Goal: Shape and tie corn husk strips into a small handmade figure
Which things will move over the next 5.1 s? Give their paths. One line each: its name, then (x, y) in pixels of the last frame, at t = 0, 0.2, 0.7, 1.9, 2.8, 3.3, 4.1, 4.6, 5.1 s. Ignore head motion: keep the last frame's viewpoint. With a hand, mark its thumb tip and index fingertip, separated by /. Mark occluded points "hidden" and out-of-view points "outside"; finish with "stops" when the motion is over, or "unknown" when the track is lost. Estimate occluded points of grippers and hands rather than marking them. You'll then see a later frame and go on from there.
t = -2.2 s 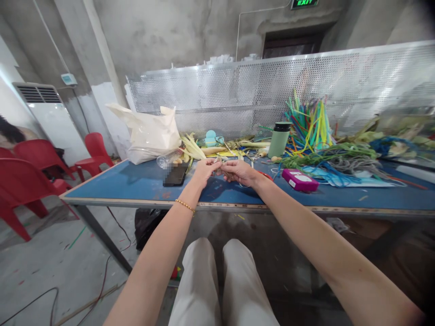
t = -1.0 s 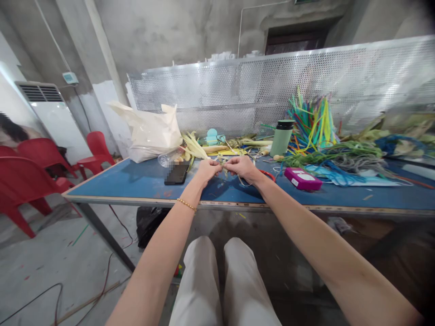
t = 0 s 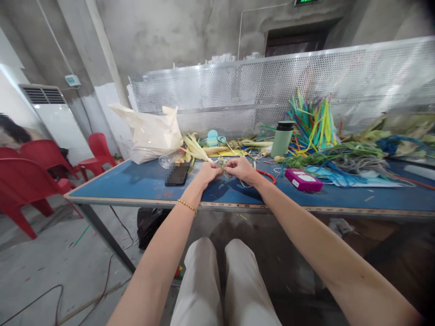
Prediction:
small corn husk figure: (223, 167) (222, 167) (223, 167) (224, 166) (222, 165) (223, 165) (224, 161) stops
left hand: (225, 172)/(221, 174) (224, 173)/(220, 175) (222, 174)/(219, 176) (224, 170)/(219, 170) (224, 169)/(220, 171) (222, 171)/(220, 172) (225, 167)/(221, 169) (225, 166)/(222, 168) (226, 159)/(222, 164)
right hand: (224, 171)/(226, 172) (225, 172)/(226, 174) (227, 174)/(226, 175) (226, 173)/(228, 172) (223, 169)/(224, 174) (225, 170)/(226, 174) (227, 166)/(227, 171) (227, 165)/(228, 168) (225, 161)/(227, 165)

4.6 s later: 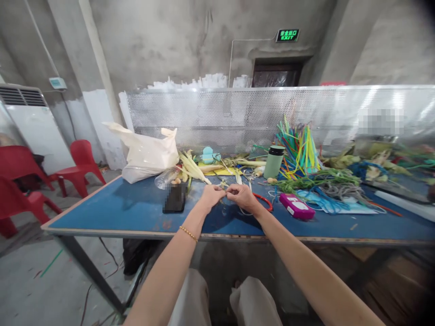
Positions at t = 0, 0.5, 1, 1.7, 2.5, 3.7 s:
right hand: (228, 195)/(228, 198) (226, 192)/(228, 195) (226, 194)/(226, 197) (224, 189)/(226, 192) (228, 182)/(229, 187) (225, 190)/(225, 192)

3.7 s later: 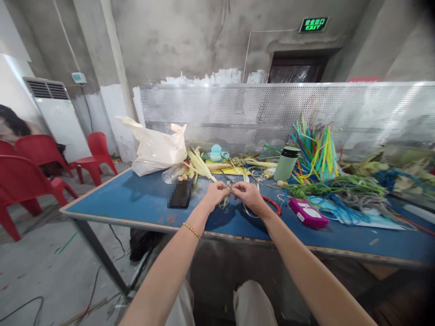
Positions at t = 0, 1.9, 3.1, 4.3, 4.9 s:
left hand: (230, 193)/(228, 192) (234, 189)/(223, 193) (233, 186)/(219, 191) (229, 183)/(218, 188) (232, 187)/(224, 191)
right hand: (232, 190)/(231, 191) (231, 197)/(231, 196) (231, 193)/(228, 196) (228, 198)/(229, 200) (231, 198)/(233, 202)

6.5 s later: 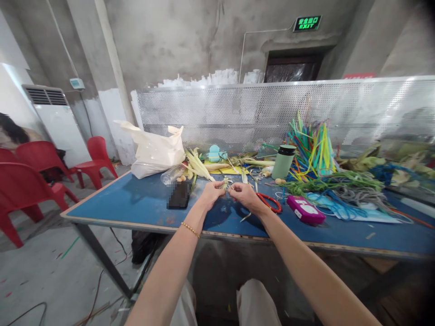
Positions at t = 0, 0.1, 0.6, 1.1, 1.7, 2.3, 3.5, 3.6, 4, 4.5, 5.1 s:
left hand: (229, 193)/(229, 189) (228, 193)/(229, 188) (233, 193)/(231, 189) (231, 187)/(226, 192) (226, 188)/(222, 189) (228, 189)/(224, 190) (231, 189)/(224, 192) (231, 188)/(224, 191) (230, 187)/(223, 190) (228, 184)/(222, 188) (223, 185)/(220, 188)

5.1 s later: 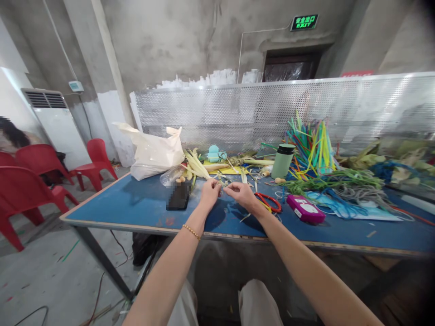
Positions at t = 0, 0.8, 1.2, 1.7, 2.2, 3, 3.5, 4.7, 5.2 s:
left hand: (222, 185)/(219, 188) (227, 187)/(221, 188) (228, 187)/(222, 189) (230, 191)/(224, 191) (229, 192)/(226, 190) (226, 195)/(227, 192) (226, 192)/(224, 193) (224, 193)/(224, 195) (225, 195)/(224, 197)

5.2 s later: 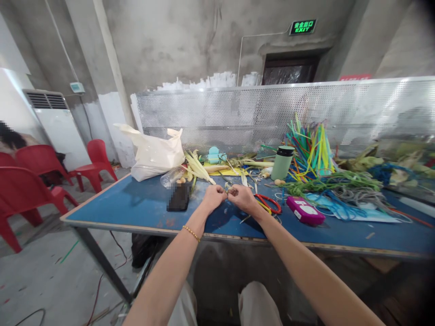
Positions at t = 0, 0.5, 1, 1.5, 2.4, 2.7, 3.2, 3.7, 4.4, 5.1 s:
small corn husk figure: (227, 190) (227, 189) (226, 189) (223, 188) (217, 188) (225, 188) (219, 189) (225, 189) (227, 188) (229, 187)
left hand: (225, 196)/(224, 198) (227, 193)/(227, 194) (230, 189)/(224, 190) (224, 184)/(219, 187) (217, 181)/(213, 184) (227, 189)/(222, 188) (219, 184)/(216, 185) (228, 187)/(224, 188) (226, 194)/(227, 194) (228, 192)/(226, 194)
right hand: (229, 195)/(233, 197) (229, 191)/(230, 194) (227, 195)/(228, 196) (228, 204)/(226, 204) (229, 196)/(226, 198) (225, 191)/(226, 198) (232, 196)/(227, 196) (224, 192)/(227, 198) (229, 184)/(230, 187) (234, 179)/(231, 185)

